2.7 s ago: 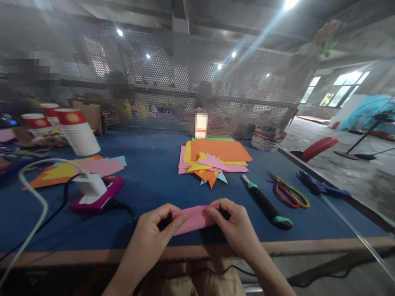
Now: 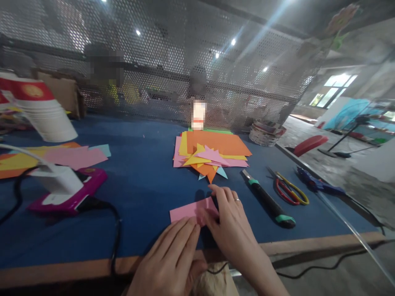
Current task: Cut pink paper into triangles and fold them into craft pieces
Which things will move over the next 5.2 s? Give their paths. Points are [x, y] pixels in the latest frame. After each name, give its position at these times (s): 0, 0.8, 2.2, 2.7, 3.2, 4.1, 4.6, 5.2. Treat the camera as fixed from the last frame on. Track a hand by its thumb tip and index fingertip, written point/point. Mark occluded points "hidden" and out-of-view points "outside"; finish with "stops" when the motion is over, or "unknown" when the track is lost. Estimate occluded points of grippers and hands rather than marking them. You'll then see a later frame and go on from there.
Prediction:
small pink paper sheet: [193, 215] [193, 216] [195, 216] [194, 217] [194, 218] [192, 223] [184, 245] [198, 238]
left hand: [201, 257]/[200, 228] [182, 273]/[182, 240] [180, 272]/[179, 246] [232, 273]/[210, 220] [195, 285]/[177, 234] [152, 246]/[166, 224] [184, 227]/[192, 202] [212, 263]/[219, 216]
right hand: [207, 207]/[208, 188] [221, 210]/[220, 184] [192, 261]/[183, 233] [232, 241]/[209, 221] [232, 240]/[207, 223] [203, 216]/[194, 213] [205, 226]/[195, 237] [223, 230]/[204, 226]

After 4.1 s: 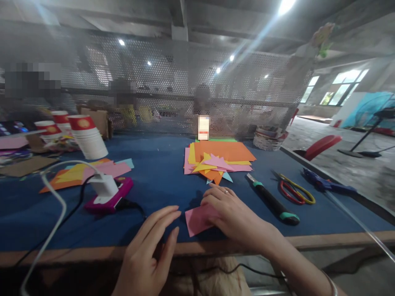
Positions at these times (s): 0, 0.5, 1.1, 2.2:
small pink paper sheet: [201, 219] [195, 228] [205, 222] [204, 216]
left hand: [171, 233]/[181, 216] [195, 214]/[200, 199] [215, 237]/[222, 208] [201, 203]/[195, 180]
right hand: [211, 213]/[203, 210] [210, 213]/[203, 222] [225, 218]/[209, 212] [222, 211]/[219, 189]

